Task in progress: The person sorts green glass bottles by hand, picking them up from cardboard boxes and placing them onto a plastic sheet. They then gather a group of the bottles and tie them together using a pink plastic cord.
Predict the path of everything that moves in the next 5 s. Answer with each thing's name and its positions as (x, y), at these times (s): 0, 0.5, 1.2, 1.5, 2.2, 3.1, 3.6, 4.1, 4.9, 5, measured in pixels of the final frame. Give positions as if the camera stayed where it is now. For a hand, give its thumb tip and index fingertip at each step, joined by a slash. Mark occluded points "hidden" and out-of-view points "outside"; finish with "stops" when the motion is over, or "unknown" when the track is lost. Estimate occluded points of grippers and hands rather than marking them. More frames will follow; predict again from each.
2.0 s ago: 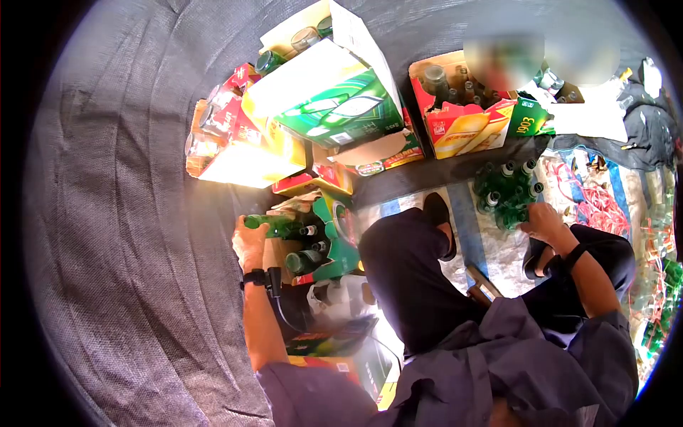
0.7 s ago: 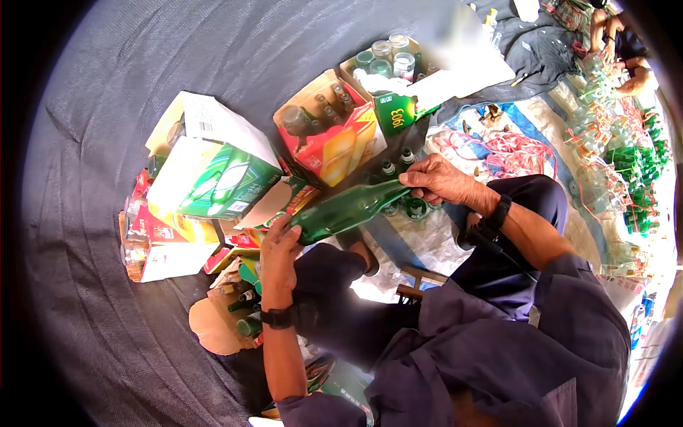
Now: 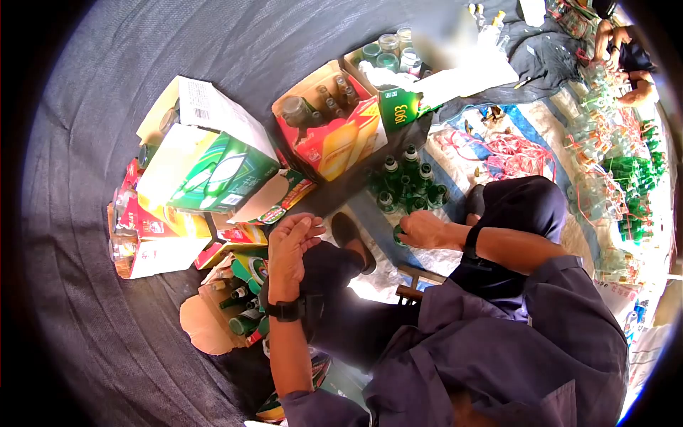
plain green glass bottle: (400, 234) (391, 221) (399, 221) stops
green bottle with white label: (244, 321) (244, 321) (244, 321) (244, 321) (243, 317) (192, 310) (304, 216) (408, 179) (461, 196) (460, 190)
left hand: (305, 216)/(310, 214) (315, 213)/(321, 211) (274, 225)/(281, 221) (210, 287)/(210, 288) (238, 319)/(227, 315) (183, 319)/(164, 303) (274, 247)/(252, 217) (356, 192)/(353, 174) (363, 194)/(365, 199) (364, 198)/(367, 204)
right hand: (400, 235)/(412, 230) (398, 225)/(401, 224) (400, 223)/(406, 211) (402, 224)/(410, 213) (404, 218)/(414, 210) (408, 217)/(419, 210) (407, 162)/(392, 194) (471, 128)/(463, 142) (459, 185)/(472, 183) (461, 178)/(471, 177)

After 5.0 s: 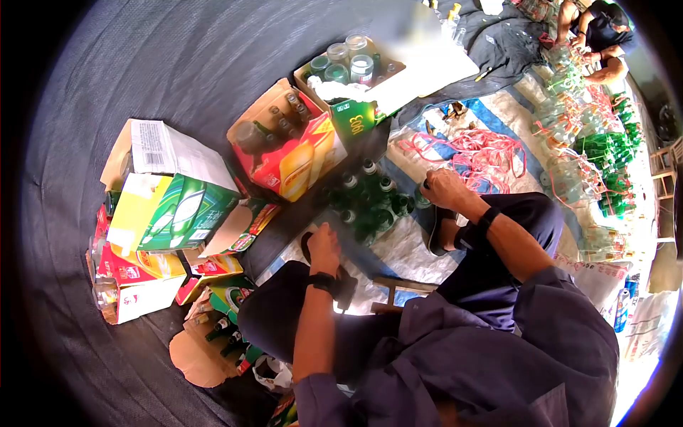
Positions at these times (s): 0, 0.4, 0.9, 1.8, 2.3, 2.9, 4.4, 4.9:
green bottle with white label: (424, 199) (411, 169) (395, 162) (402, 161) stops
left hand: (325, 220)/(330, 224) (333, 220)/(341, 228) (330, 220)/(343, 231) (333, 216)/(354, 215) (342, 212)/(351, 208) (340, 214)/(352, 211) (352, 224)/(339, 215) (318, 202)/(330, 194)
right hand: (422, 187)/(433, 185) (414, 161)/(422, 160) (395, 154)/(402, 144) (412, 177)/(412, 192) (404, 174)/(400, 194) (400, 182)/(396, 186) (388, 182)/(383, 183) (385, 163)/(382, 173)

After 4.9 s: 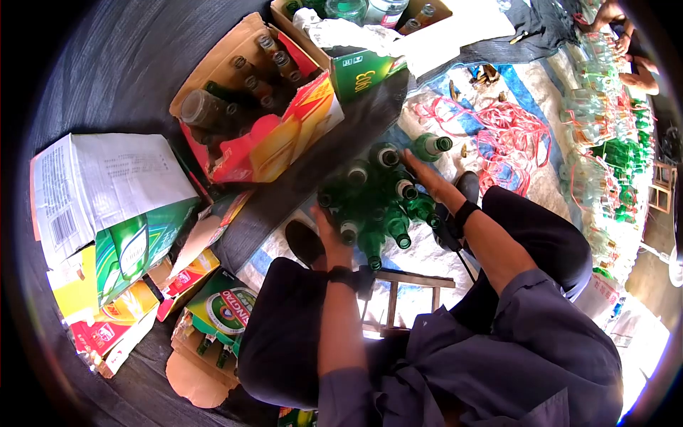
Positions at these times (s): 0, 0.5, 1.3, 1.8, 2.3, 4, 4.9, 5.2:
pink plastic cord: hidden hidden hidden hidden hidden hidden (453, 116) (436, 111)
left hand: (311, 205)/(325, 187) (314, 198)/(332, 185) (317, 198)/(330, 187) (313, 195)/(329, 184) (297, 183)/(313, 176) (330, 152)/(336, 157) (380, 293)/(379, 278) (415, 299)/(401, 280)
right hand: (406, 149)/(396, 153) (406, 142)/(395, 151) (399, 143)/(390, 144) (397, 146)/(389, 147) (409, 156)/(400, 155) (431, 185)/(404, 199) (448, 152)/(448, 144) (444, 133)/(445, 117)

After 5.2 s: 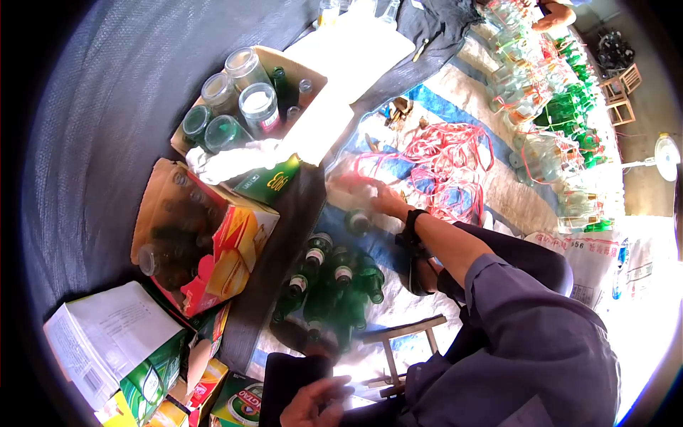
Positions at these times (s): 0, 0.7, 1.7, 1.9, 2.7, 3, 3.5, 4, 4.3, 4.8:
pink plastic cord: (357, 176) (482, 83) (654, 207) (626, 301) (527, 395) (496, 415) (475, 404) (467, 411) (476, 408) (470, 399)
left hand: (342, 398)/(336, 381) (373, 404)/(375, 385) (443, 380)/(432, 350) (523, 346)/(494, 301) (514, 411)/(507, 384) (473, 424)/(475, 403) (455, 405)/(456, 390) (442, 413)/(445, 399) (451, 414)/(452, 399) (440, 419)/(439, 402)
right hand: (373, 194)/(370, 176) (496, 69)/(498, 80) (675, 198)/(665, 205) (662, 262)/(649, 268) (549, 374)/(536, 372) (517, 400)/(509, 389) (484, 399)/(476, 382) (477, 403)/(446, 391) (475, 403)/(466, 394) (466, 382)/(450, 379)

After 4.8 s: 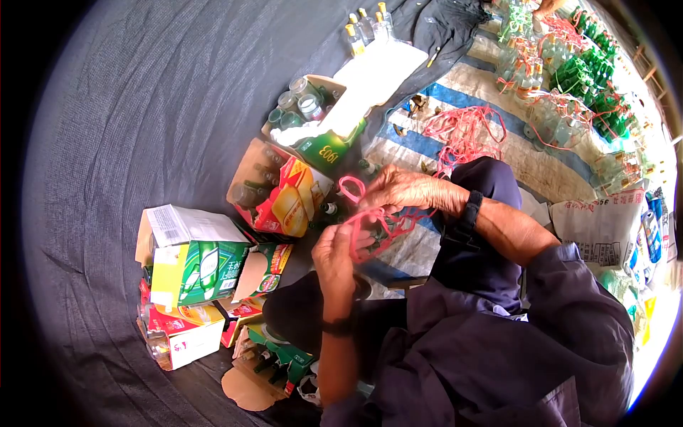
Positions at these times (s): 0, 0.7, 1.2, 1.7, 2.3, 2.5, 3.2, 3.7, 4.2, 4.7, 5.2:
pink plastic cord: (370, 218) (371, 217) (371, 212) (367, 215) (378, 208) (376, 204) (385, 213) (385, 207) (396, 185) (369, 192) (331, 214)
left hand: (345, 223)/(356, 225) (313, 229)/(324, 233) (317, 233)/(324, 236) (284, 240)/(293, 241) (376, 280)/(376, 269) (369, 235)/(351, 211) (356, 234)/(360, 234) (286, 245)/(293, 247) (225, 235)/(235, 236) (230, 218)/(243, 220) (256, 171)/(279, 174)
right hand: (371, 207)/(365, 209) (377, 209)/(374, 212) (367, 209)/(371, 208) (377, 215)/(380, 216) (376, 185)/(377, 193) (377, 197)/(376, 203) (381, 192)/(383, 199) (417, 125)/(411, 129) (532, 65)/(523, 67) (575, 102)/(582, 103) (523, 130)/(526, 133)

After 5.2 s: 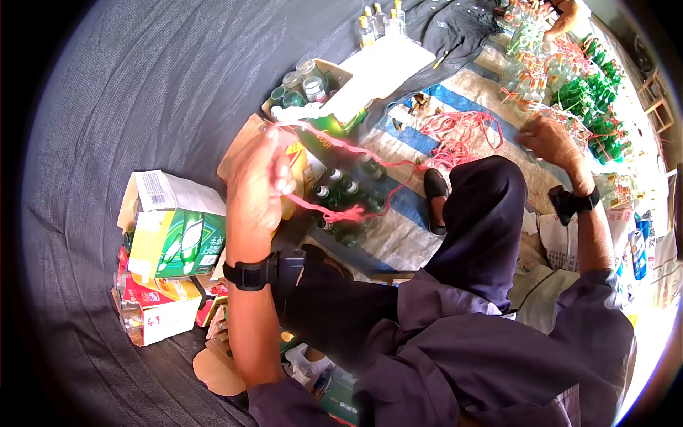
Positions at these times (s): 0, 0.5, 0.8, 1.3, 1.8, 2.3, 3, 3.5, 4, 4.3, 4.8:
pink plastic cord: (336, 181) (355, 181) (369, 181) (368, 191) (368, 191) (372, 189) (366, 192) (363, 198) (372, 197) (376, 203) (374, 197)
left hand: (266, 127)/(288, 135) (312, 94)/(346, 101) (316, 148)/(334, 150) (354, 188)/(356, 183) (356, 192)/(341, 184) (364, 194)/(362, 189) (357, 194)/(355, 191) (345, 190)/(345, 188) (353, 198)/(358, 196) (359, 199)/(362, 196) (348, 200)/(348, 195)
right hand: (524, 133)/(527, 137) (368, 215)/(364, 209) (376, 179)/(376, 191) (373, 179)/(375, 186) (377, 180)/(377, 184) (378, 189)/(375, 190) (378, 202)/(363, 197) (388, 206)/(372, 204) (379, 179)/(371, 186) (376, 181)/(374, 189) (373, 177)/(370, 178)

